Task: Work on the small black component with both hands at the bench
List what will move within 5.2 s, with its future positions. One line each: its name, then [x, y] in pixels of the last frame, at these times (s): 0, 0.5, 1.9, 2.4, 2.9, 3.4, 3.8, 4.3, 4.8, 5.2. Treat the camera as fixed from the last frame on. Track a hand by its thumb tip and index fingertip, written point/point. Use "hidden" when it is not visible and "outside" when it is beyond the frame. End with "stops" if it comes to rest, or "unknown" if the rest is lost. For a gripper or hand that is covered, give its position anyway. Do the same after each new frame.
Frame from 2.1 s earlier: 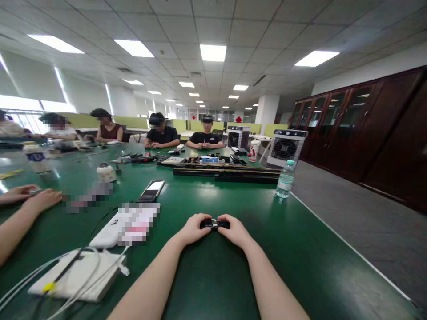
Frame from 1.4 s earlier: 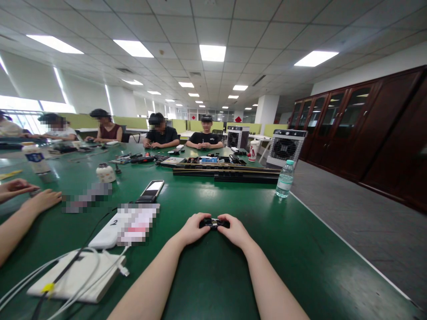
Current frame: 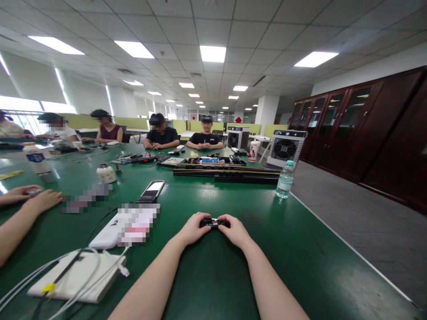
tiny silver metal part: [215, 222] [215, 223] [219, 216] [226, 211] [228, 211] [227, 210] [225, 209] [216, 217] [215, 225] [215, 223]
right hand: [220, 227]/[217, 220] [218, 229]/[214, 223] [220, 220]/[219, 216] [226, 213]/[227, 209] [227, 213]/[227, 210] [227, 211]/[229, 209] [225, 211]/[225, 207] [218, 220]/[217, 215] [218, 231]/[214, 223] [220, 230]/[216, 220]

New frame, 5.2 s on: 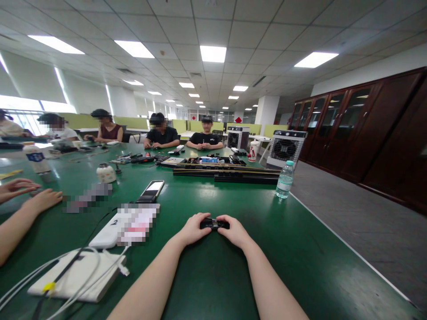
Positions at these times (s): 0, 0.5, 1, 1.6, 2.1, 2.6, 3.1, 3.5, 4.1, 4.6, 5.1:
tiny silver metal part: [215, 223] [214, 223] [215, 222] [214, 223] [215, 225] [214, 225] [221, 213] [230, 208] [237, 208] [235, 208] [231, 204]
right hand: [220, 230]/[215, 220] [219, 229]/[215, 221] [219, 228]/[215, 220] [218, 229]/[215, 220] [217, 231]/[213, 224] [216, 230]/[214, 225] [221, 215]/[222, 211] [231, 207]/[232, 207] [238, 206]/[237, 208] [237, 205]/[236, 207] [232, 205]/[233, 203]

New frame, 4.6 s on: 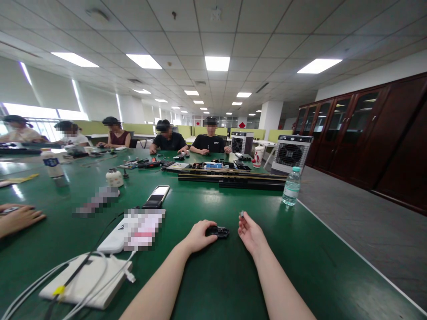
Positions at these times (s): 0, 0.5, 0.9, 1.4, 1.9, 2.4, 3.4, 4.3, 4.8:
tiny silver metal part: [241, 215] [237, 211] [234, 212] [233, 213] [228, 214] [227, 216] [219, 231] stops
right hand: [243, 212]/[242, 214] [238, 212]/[239, 210] [235, 213]/[236, 211] [235, 214]/[235, 211] [228, 217]/[228, 213] [227, 217]/[227, 214] [221, 235]/[216, 230] [225, 237]/[220, 227] [224, 237]/[220, 227]

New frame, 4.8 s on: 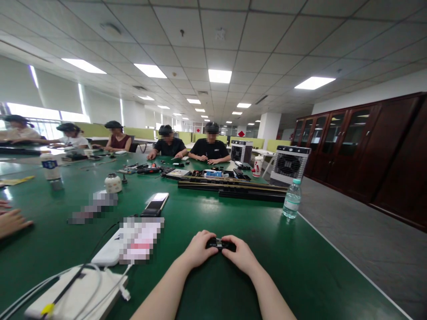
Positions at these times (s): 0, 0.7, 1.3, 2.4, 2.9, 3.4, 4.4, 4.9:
tiny silver metal part: [220, 243] [220, 243] [220, 243] [223, 238] [235, 228] [237, 229] [240, 226] [228, 230]
right hand: [225, 251]/[221, 240] [225, 250]/[221, 241] [226, 250]/[222, 240] [225, 241]/[223, 235] [234, 230]/[235, 227] [237, 230]/[239, 229] [241, 226]/[241, 226] [228, 234]/[228, 229]

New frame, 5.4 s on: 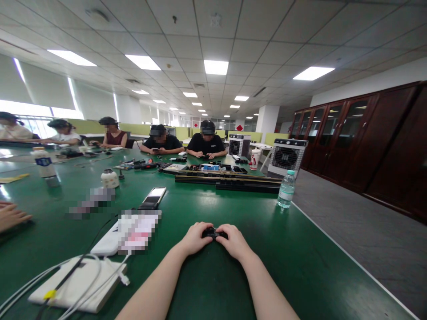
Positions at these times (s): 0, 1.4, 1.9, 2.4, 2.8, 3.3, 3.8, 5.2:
left hand: [210, 239]/[214, 227] [210, 238]/[214, 228] [210, 233]/[213, 225] [208, 231]/[212, 224] [209, 234]/[212, 224] [210, 238]/[213, 226] stops

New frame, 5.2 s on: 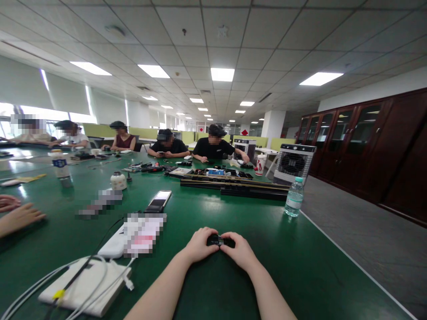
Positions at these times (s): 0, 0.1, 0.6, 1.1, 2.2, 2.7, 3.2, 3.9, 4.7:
tiny silver metal part: [220, 240] [220, 240] [221, 242] [223, 233] [241, 226] [231, 224] [220, 240] stops
right hand: [222, 246]/[220, 238] [223, 246]/[221, 238] [223, 248]/[220, 241] [225, 238]/[224, 233] [242, 225]/[242, 228] [230, 227]/[230, 223] [222, 247]/[219, 242] [226, 248]/[222, 237] [227, 245]/[223, 237]

